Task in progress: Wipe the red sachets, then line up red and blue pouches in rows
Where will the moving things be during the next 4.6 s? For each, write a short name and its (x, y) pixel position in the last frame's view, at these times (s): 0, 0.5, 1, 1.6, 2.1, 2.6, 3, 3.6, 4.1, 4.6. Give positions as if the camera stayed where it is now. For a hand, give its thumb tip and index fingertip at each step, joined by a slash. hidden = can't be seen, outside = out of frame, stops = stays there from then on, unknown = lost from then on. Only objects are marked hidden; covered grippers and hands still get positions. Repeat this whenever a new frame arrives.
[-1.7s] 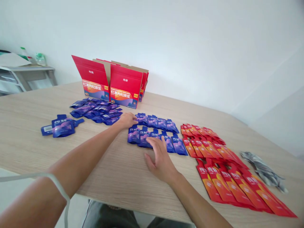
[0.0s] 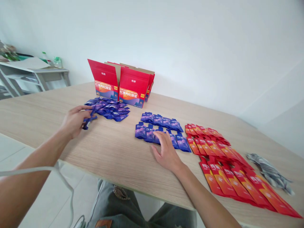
blue pouch: (87, 122) (153, 140) (172, 145) (175, 152) (183, 137) (179, 138) stops
blue pouch: (81, 119) (81, 119) (81, 119) (81, 119) (81, 119) (81, 119) (81, 119) (81, 119) (84, 119) (96, 118)
left hand: (94, 116)/(98, 110) (155, 138)/(154, 129) (178, 147)/(169, 129) (181, 154)/(173, 134) (178, 148)/(169, 135) (177, 145)/(170, 135) (177, 148)/(173, 141) (154, 149)/(155, 149) (85, 123)/(81, 122) (95, 115)/(90, 120)
right hand: (154, 146)/(151, 133) (144, 154)/(153, 125) (168, 161)/(168, 133) (173, 166)/(165, 135) (180, 147)/(174, 120) (177, 150)/(171, 125) (176, 150)/(171, 127) (176, 148)/(173, 127) (164, 152)/(163, 135) (166, 149)/(162, 142)

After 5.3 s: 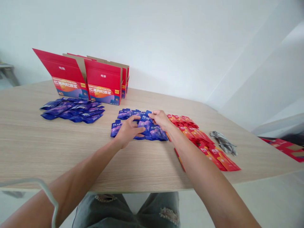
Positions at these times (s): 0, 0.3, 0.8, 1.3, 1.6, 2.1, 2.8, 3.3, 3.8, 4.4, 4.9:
blue pouch: (145, 125) (145, 127) (145, 130) (146, 131) (145, 131) (143, 132) stops
blue pouch: hidden hidden hidden hidden hidden hidden (93, 114) (119, 123) (134, 128) (132, 129) (130, 129)
left hand: (148, 129)/(142, 118) (141, 137)/(144, 130) (140, 138)/(142, 137) (140, 139)/(142, 138) (142, 139)/(143, 138) (99, 113)/(99, 113) (93, 114)/(91, 117) (115, 121)/(115, 126) (134, 129)/(130, 129) (132, 137)/(130, 134) (126, 135)/(126, 130)
right hand: (144, 114)/(152, 117) (144, 118)/(148, 120) (145, 121)/(146, 124) (146, 123)/(146, 124) (151, 120)/(149, 122) (152, 123)/(151, 124) (151, 126)/(148, 127) (140, 118)/(139, 120) (133, 116)/(136, 118) (134, 119)/(134, 121) (138, 121)/(135, 120)

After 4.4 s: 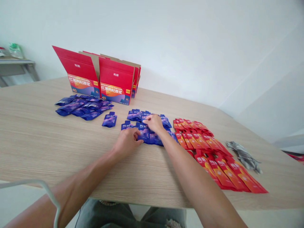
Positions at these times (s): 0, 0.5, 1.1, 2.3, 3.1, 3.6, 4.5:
blue pouch: (109, 120) (109, 120) (109, 120) (122, 119) (129, 130) (128, 132) (130, 130)
left hand: (142, 141)/(140, 137) (135, 137)/(136, 133) (126, 138)/(131, 134) (126, 118)/(117, 118) (131, 134)/(128, 129) (132, 139)/(132, 132) (95, 106)/(93, 106)
right hand: (143, 121)/(143, 123) (147, 124)/(144, 122) (136, 145)/(138, 132) (137, 114)/(137, 119) (134, 119)/(134, 120) (134, 128)/(133, 129) (134, 137)/(131, 138)

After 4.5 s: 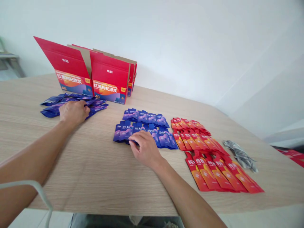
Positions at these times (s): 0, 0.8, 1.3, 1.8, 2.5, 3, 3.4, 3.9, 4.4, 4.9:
blue pouch: (89, 110) (129, 138) (162, 161) (181, 184) (178, 171) stops
blue pouch: hidden hidden hidden hidden hidden hidden hidden (94, 110) (151, 175) (163, 181)
right hand: (129, 140)/(127, 141) (132, 128)/(129, 129) (159, 146)/(163, 145) (182, 163)/(179, 159) (183, 184)/(177, 175) (181, 181)/(176, 172) (166, 176)/(163, 168) (163, 171)/(159, 167) (151, 148)/(151, 151) (167, 159)/(166, 156)

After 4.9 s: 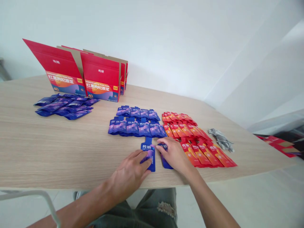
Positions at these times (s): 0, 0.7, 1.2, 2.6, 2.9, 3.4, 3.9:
blue pouch: (149, 156) (155, 153) (155, 152) (151, 155) stops
blue pouch: hidden hidden hidden (75, 114) (116, 151) (135, 160) (138, 154)
left hand: (149, 170)/(152, 164) (156, 167)/(158, 162) (157, 167)/(159, 161) (76, 114)/(74, 115) (111, 160)/(120, 150) (136, 181)/(140, 166) (139, 166)/(145, 159)
right hand: (157, 146)/(156, 144) (165, 155)/(161, 150) (165, 153)/(160, 149) (168, 151)/(169, 143) (135, 137)/(133, 142) (137, 143)/(136, 142) (154, 156)/(153, 150)

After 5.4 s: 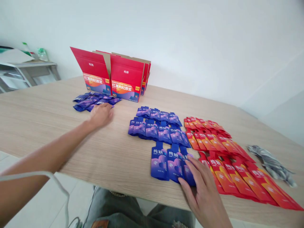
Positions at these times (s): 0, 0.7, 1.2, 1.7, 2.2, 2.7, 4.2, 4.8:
blue pouch: hidden (108, 108) (142, 155) (143, 158) (146, 157) (147, 158) (147, 161) (147, 161)
blue pouch: hidden hidden hidden hidden hidden hidden (100, 102) (105, 145)
left hand: (114, 113)/(113, 110) (107, 111)/(104, 112) (141, 168)/(146, 161) (143, 172)/(152, 163) (151, 174)/(161, 164) (151, 173)/(162, 164) (103, 99)/(98, 102) (97, 147)/(93, 145)
right hand: (180, 180)/(184, 161) (185, 177)/(187, 164) (150, 179)/(145, 168) (160, 178)/(158, 162) (171, 179)/(172, 162) (173, 178)/(175, 161) unknown

